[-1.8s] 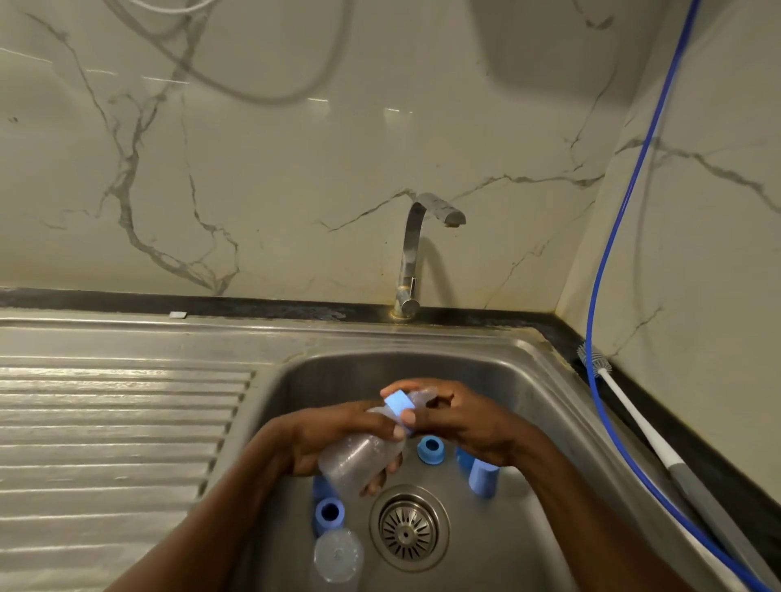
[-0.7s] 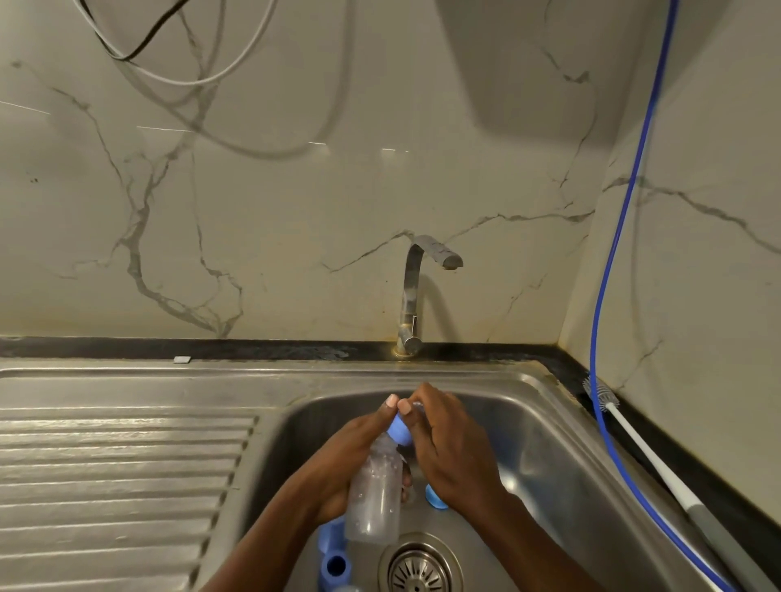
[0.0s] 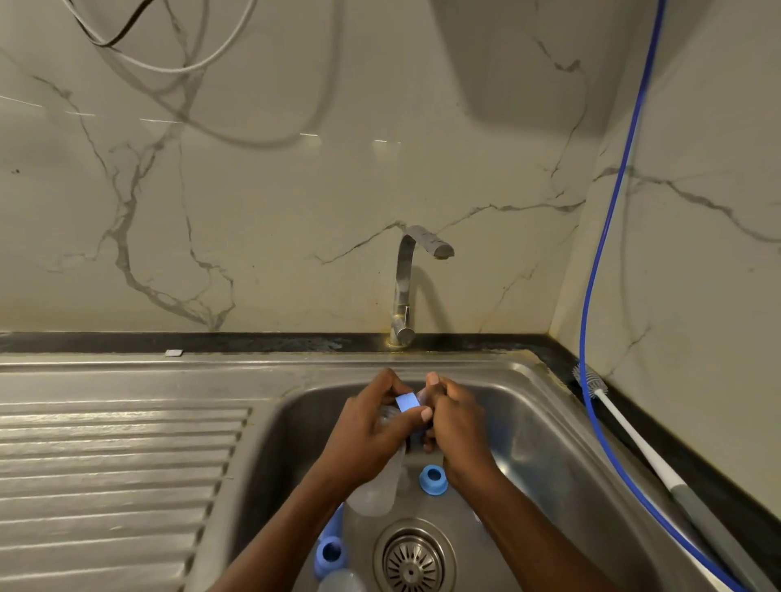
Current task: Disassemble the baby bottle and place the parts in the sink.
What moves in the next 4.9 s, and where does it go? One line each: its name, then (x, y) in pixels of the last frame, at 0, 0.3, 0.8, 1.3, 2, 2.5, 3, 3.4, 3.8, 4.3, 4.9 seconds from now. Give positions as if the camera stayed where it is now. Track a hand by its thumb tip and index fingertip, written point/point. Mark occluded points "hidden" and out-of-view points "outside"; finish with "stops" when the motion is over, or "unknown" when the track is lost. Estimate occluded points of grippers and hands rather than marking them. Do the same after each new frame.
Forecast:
clear baby bottle body: (378, 478) (369, 486) (387, 479) (394, 482) (404, 487) (402, 483) (363, 488) (362, 502) stops
blue bottle collar ring: (408, 403) (410, 415) (408, 425) (409, 410) (412, 415) (432, 423) (382, 427) (389, 446) (496, 538) (496, 561) (495, 559)
clear silicone bottle nipple: (423, 395) (421, 406) hidden hidden hidden (459, 398) (444, 445) hidden hidden hidden outside
left hand: (429, 408)/(413, 401) (426, 422)/(411, 407) (423, 438)/(415, 406) (422, 416)/(415, 385) (400, 390)/(406, 400) (415, 389)/(414, 391) (363, 383)/(366, 399) (386, 397)/(387, 401) (382, 394)/(386, 397) (388, 400)/(391, 399) (389, 401)/(393, 399)
right hand: (435, 372)/(417, 399) (420, 386)/(410, 410) (402, 402)/(408, 426) (414, 382)/(395, 409) (412, 372)/(404, 395) (460, 381)/(452, 400) (430, 411)/(440, 415) (388, 449)/(379, 408) (507, 551)/(514, 523) (506, 552)/(513, 532) (516, 589)/(511, 574)

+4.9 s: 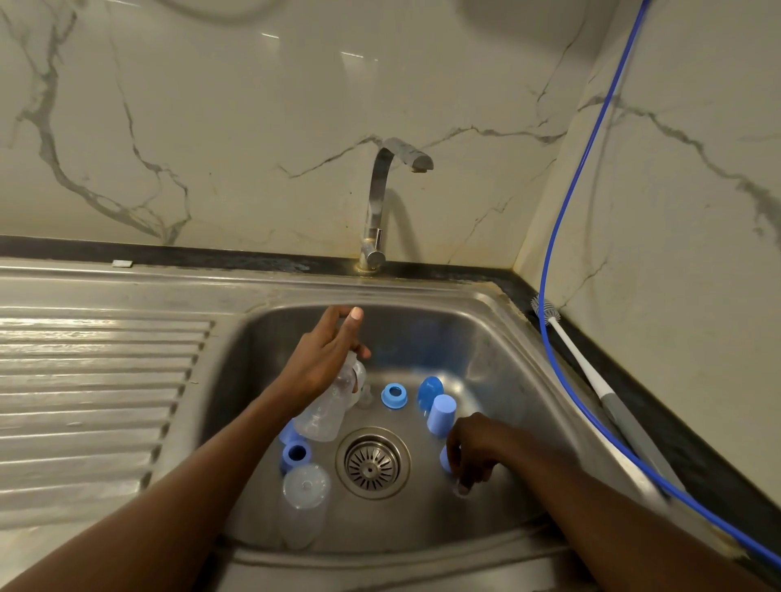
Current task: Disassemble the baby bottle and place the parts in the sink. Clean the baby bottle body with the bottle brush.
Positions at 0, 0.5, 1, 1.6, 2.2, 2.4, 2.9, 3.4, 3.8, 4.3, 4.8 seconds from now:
clear baby bottle body: (326, 406) (325, 408) (327, 409) (388, 338) (434, 421) (456, 473) (468, 494) (465, 498) (472, 484) stops
white and grey bottle brush: (603, 389) (603, 389) (603, 389) (603, 389) (603, 389) (603, 389) (603, 389) (603, 389) (603, 389) (608, 394) (623, 387)
left hand: (358, 315)/(361, 315) (359, 316)/(361, 317) (360, 317)/(362, 318) (342, 299)/(349, 296) (346, 312)/(336, 295) (351, 316)/(338, 297) (356, 322)/(340, 300) (358, 327)/(342, 303) (356, 325)/(339, 302) (363, 334)/(347, 306) (362, 338)/(344, 306)
right hand: (461, 479)/(458, 468) (463, 456)/(458, 447) (471, 483)/(473, 465) (373, 340)/(393, 319) (449, 437)/(425, 396) (465, 486)/(438, 447) (485, 508)/(448, 466) (472, 523)/(440, 460) (446, 368)/(456, 355) (591, 387)/(617, 394) (602, 384)/(617, 383)

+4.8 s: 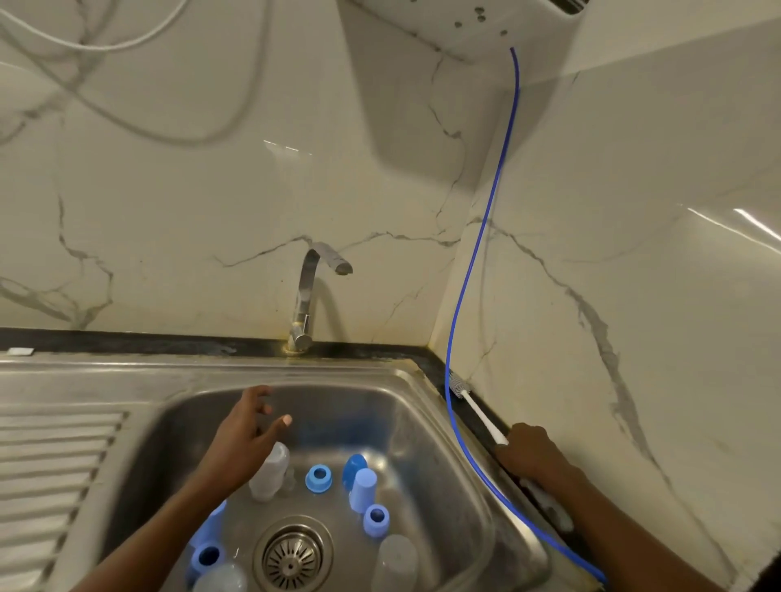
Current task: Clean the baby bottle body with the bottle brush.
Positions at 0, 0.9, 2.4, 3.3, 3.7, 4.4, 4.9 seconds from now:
white and grey bottle brush: (509, 449) (384, 434) (395, 424) (368, 427) (330, 435) (316, 428) (324, 447)
small clear baby bottle with cartoon print: (270, 471) (270, 471) (256, 426) (235, 386) (246, 387) (243, 374) (243, 370)
left hand: (287, 419)/(270, 388) (270, 441)/(256, 410) (241, 396)/(245, 392) (224, 370)/(223, 367) (228, 375)/(232, 366) (243, 364)/(242, 372) (241, 356)/(247, 363)
right hand: (496, 448)/(508, 446) (371, 434)/(371, 434) (342, 429)/(357, 443) (332, 430)/(338, 435) (309, 438)/(310, 459) (297, 429)/(287, 449) (288, 430)/(266, 435)

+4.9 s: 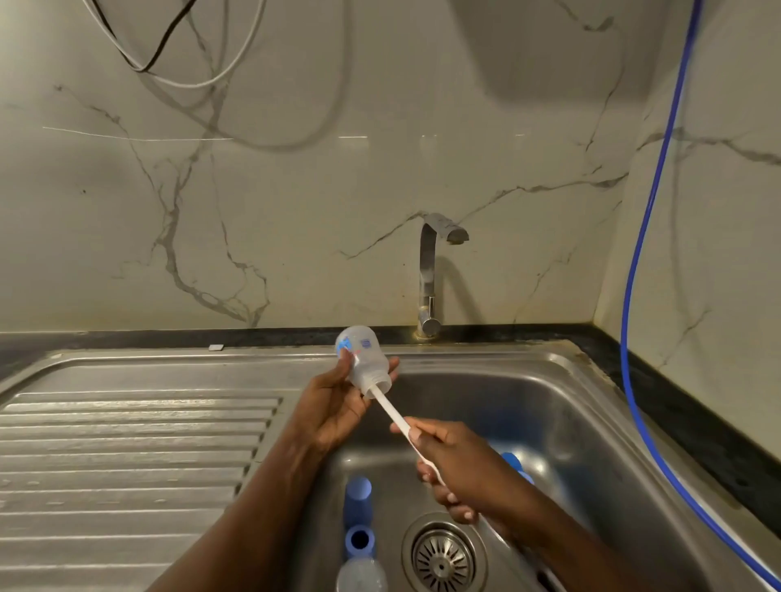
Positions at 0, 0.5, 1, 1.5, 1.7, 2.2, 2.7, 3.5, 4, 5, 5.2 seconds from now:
white and grey bottle brush: (430, 464) (438, 443) (429, 438) (436, 449) (433, 435) (429, 447) (423, 451) (421, 449) (418, 447) (428, 447) (433, 431)
small clear baby bottle with cartoon print: (364, 360) (386, 382) (370, 372) (360, 349) (376, 373) (357, 348) (375, 378) (348, 348) (369, 377) (365, 356) (383, 368)
left hand: (361, 346)/(374, 352) (368, 364)/(375, 375) (351, 375)/(364, 371) (352, 349)/(375, 354) (355, 373)/(370, 371) (351, 347)/(374, 349) (370, 364)/(375, 376) (332, 339)/(367, 344) (367, 354)/(375, 369) (355, 352)/(372, 360) (362, 368)/(379, 376)
right hand: (413, 426)/(391, 430) (436, 435)/(431, 445) (429, 409)/(414, 394) (412, 417)/(384, 422) (431, 418)/(419, 408) (409, 418)/(383, 424) (416, 434)/(399, 447) (400, 419)/(373, 428) (409, 434)/(401, 452) (408, 418)/(383, 424) (430, 421)/(420, 419)

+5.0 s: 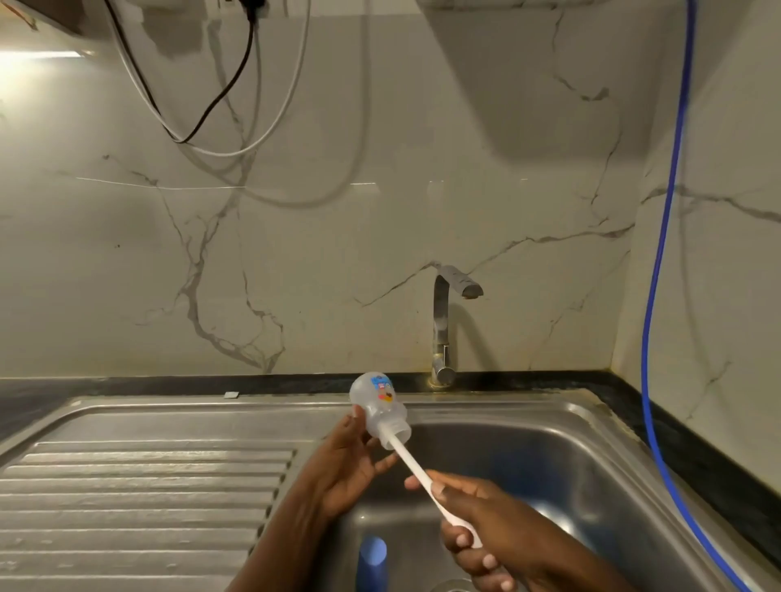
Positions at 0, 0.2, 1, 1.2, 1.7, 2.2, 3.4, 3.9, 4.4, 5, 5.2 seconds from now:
white and grey bottle brush: (449, 511) (453, 493) (449, 497) (447, 520) (458, 511) (455, 520) (482, 489) (471, 501) (461, 512) (464, 523) (467, 503)
small clear baby bottle with cartoon print: (381, 409) (398, 421) (386, 413) (375, 411) (388, 418) (367, 416) (383, 406) (388, 408) (380, 393) (372, 398) (397, 415)
left hand: (371, 406)/(387, 412) (378, 421)/(394, 428) (362, 404)/(391, 415) (370, 398)/(391, 403) (383, 404)/(398, 416) (371, 396)/(375, 409) (375, 402)/(385, 413) (377, 415)/(380, 411) (375, 395)/(400, 402) (363, 394)/(388, 397) (383, 411)/(400, 425)
right hand: (427, 479)/(402, 485) (450, 481)/(439, 479) (446, 477)/(430, 462) (428, 487)/(401, 492) (437, 495)/(430, 452) (446, 507)/(428, 513) (464, 484)/(477, 485) (447, 480)/(446, 507) (439, 481)/(419, 505) (436, 490)/(413, 498) (451, 492)/(445, 492)

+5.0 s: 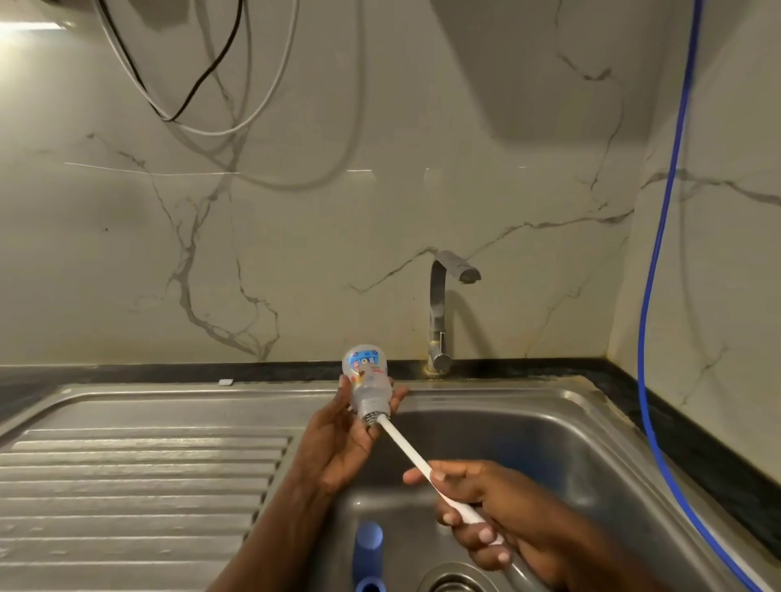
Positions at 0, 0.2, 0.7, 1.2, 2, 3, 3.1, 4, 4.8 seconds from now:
white and grey bottle brush: (459, 505) (462, 486) (455, 504) (466, 506) (458, 487) (476, 489) (463, 482) (456, 494) (468, 494)
small clear baby bottle with cartoon print: (367, 383) (393, 400) (377, 391) (372, 392) (379, 402) (373, 400) (371, 395) (368, 399) (343, 396)
left hand: (358, 378)/(384, 382) (379, 396)/(396, 410) (372, 380)/(390, 388) (374, 387)/(385, 387) (378, 387)/(384, 394) (378, 385)/(379, 394) (376, 383)/(378, 392) (363, 383)/(374, 386) (325, 379)/(347, 387)
right hand: (431, 473)/(409, 482) (446, 476)/(440, 476) (430, 471)/(411, 480) (439, 474)/(419, 490) (446, 475)/(445, 484) (447, 479)/(465, 482) (439, 477)/(449, 491) (436, 486)/(438, 485) (447, 477)/(419, 471)

